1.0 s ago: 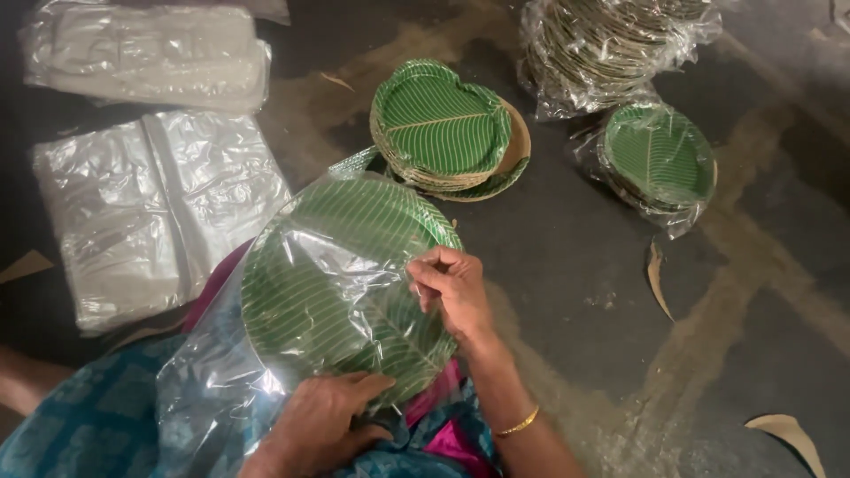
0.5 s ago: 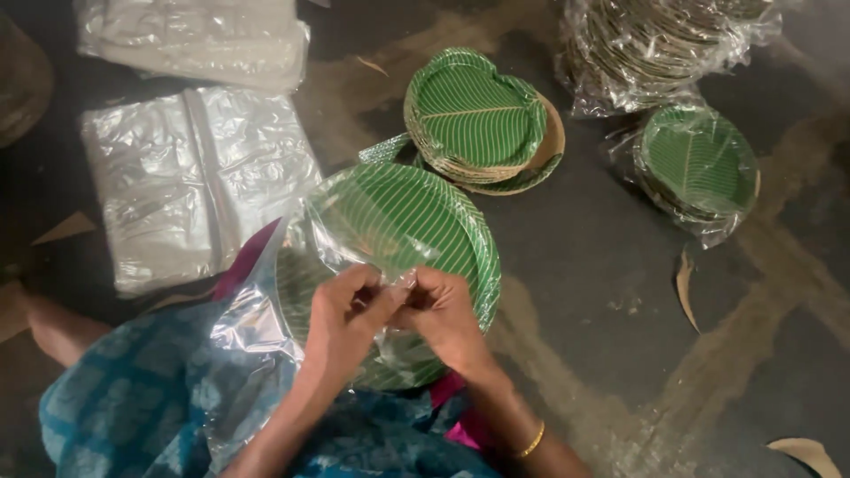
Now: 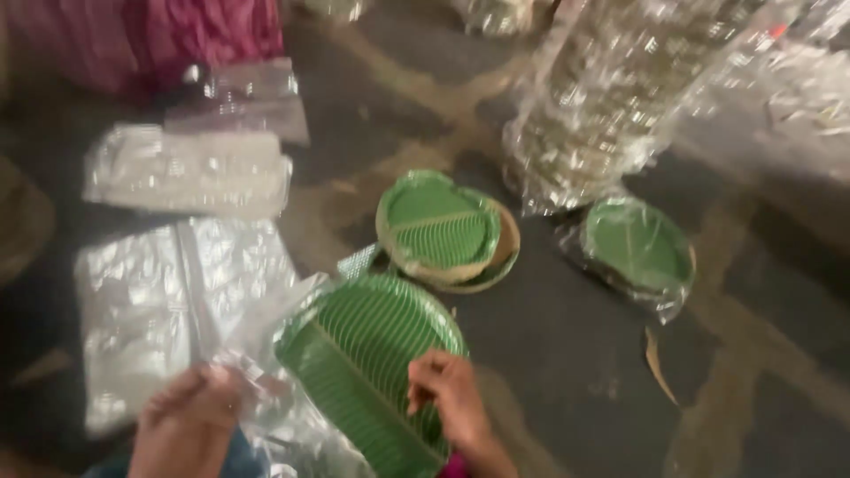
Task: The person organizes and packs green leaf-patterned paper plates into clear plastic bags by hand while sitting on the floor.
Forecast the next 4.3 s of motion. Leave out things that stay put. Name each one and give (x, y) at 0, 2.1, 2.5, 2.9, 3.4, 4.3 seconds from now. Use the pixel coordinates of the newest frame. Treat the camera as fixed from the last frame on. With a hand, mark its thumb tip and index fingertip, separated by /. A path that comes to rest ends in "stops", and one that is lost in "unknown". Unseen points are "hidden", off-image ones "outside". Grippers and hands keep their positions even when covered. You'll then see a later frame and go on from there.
clear plastic bag: (279, 378) (324, 308) (353, 211) (352, 243) (358, 296) (400, 381)
stack of green leaf plates: (372, 372) (372, 372) (372, 372) (372, 372) (372, 372) (418, 390)
right hand: (412, 368)/(410, 379) (396, 317)/(380, 281) (436, 248)/(472, 194) (431, 288)/(434, 278) (453, 299)/(439, 288) (503, 340)/(505, 336)

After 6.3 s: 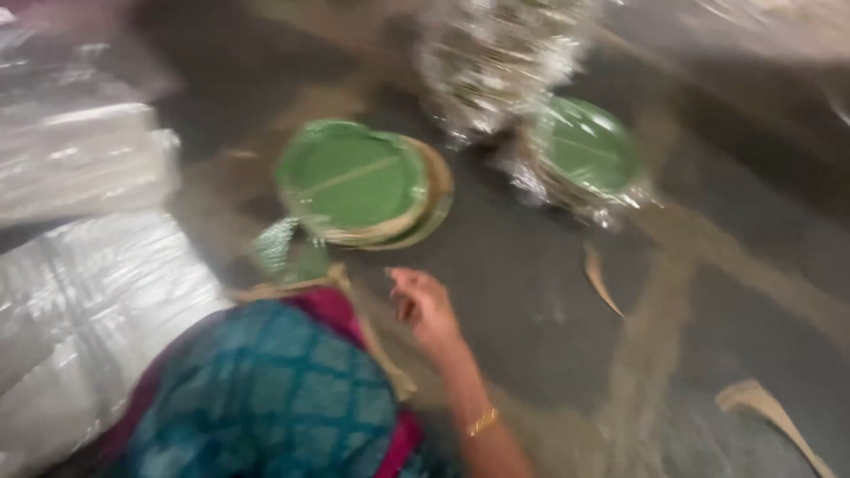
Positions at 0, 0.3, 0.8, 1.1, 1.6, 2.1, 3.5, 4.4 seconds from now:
thin bunch of green leaf plates: hidden outside outside outside (159, 434) (162, 453) (259, 367) (216, 433)
left hand: (158, 473)/(161, 465) outside outside outside outside outside/(222, 449) outside outside
right hand: (403, 281)/(397, 276) (277, 446)/(263, 440) (329, 370)/(312, 369) (331, 380)/(313, 380) (224, 389)/(187, 334) (216, 437)/(188, 383) (376, 273)/(362, 268) (298, 416)/(248, 374)

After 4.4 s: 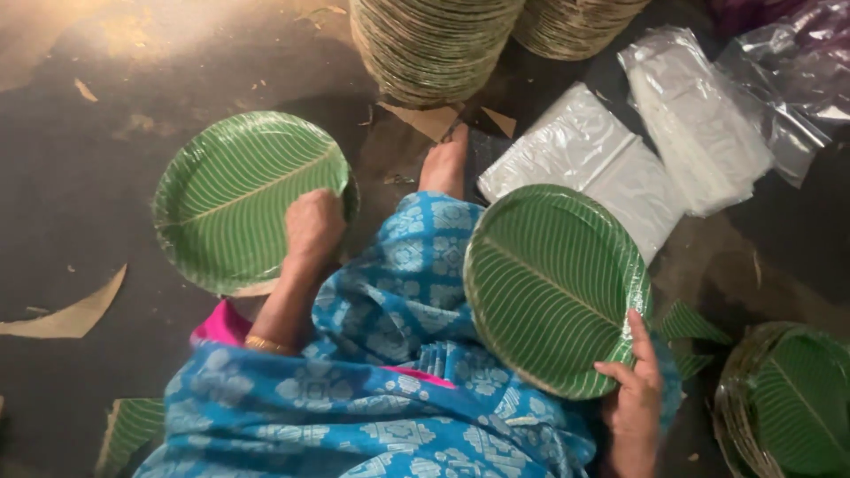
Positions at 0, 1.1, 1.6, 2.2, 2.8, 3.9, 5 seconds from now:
thin bunch of green leaf plates: (558, 289) (702, 338) (710, 342) (710, 333) (718, 355) hidden hidden
few green leaf plates: (252, 202) (521, 257) (516, 266) (517, 260) (524, 278) hidden hidden
left hand: (333, 207)/(330, 211) (627, 415)/(644, 376) (587, 395)/(599, 386) (634, 420)/(641, 390) (609, 407)/(632, 406) outside (456, 3)/outside
right hand: (600, 369)/(625, 311) (678, 386)/(698, 338) (684, 392)/(705, 335) (679, 392)/(700, 335) (651, 388)/(709, 338) unknown

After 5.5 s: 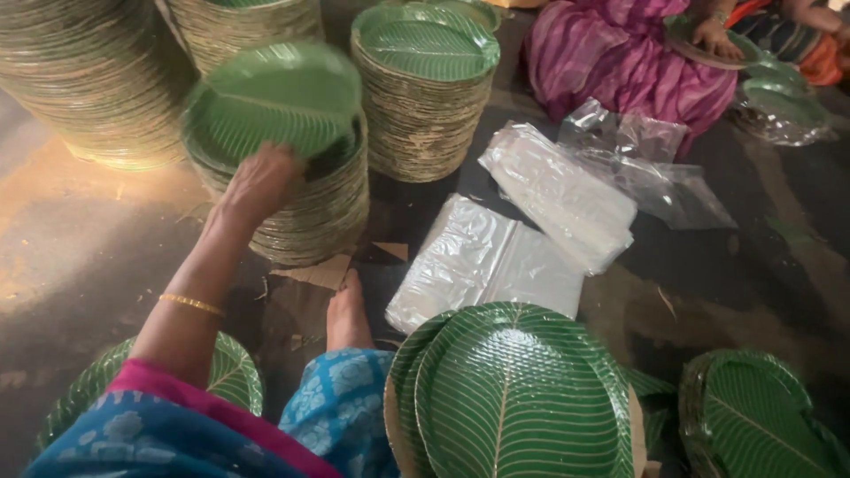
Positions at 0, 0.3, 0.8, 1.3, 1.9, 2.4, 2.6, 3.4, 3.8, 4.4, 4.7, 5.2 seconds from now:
thin bunch of green leaf plates: hidden hidden (487, 475) (428, 425) (575, 465) (559, 453) (556, 449) (567, 448) (559, 451) stops
few green leaf plates: hidden hidden (489, 468) (436, 422) (568, 454) (554, 443) (551, 439) (560, 438) (554, 441) (549, 438) (549, 442) (547, 446)
green leaf paper plate: hidden hidden (520, 448) (523, 437) outside outside outside outside outside outside outside outside
bunch of green leaf plates: (276, 106) (274, 130) (493, 343) (531, 416) (500, 446) (488, 449) (486, 445) (473, 436) (482, 450) (481, 452) stops
left hand: (288, 169)/(295, 168) (289, 190)/(291, 182) (415, 458)/(432, 427) outside outside outside/(494, 445) outside/(490, 447) (376, 447)/(393, 426) outside/(461, 461) outside/(491, 475) outside/(484, 469) outside

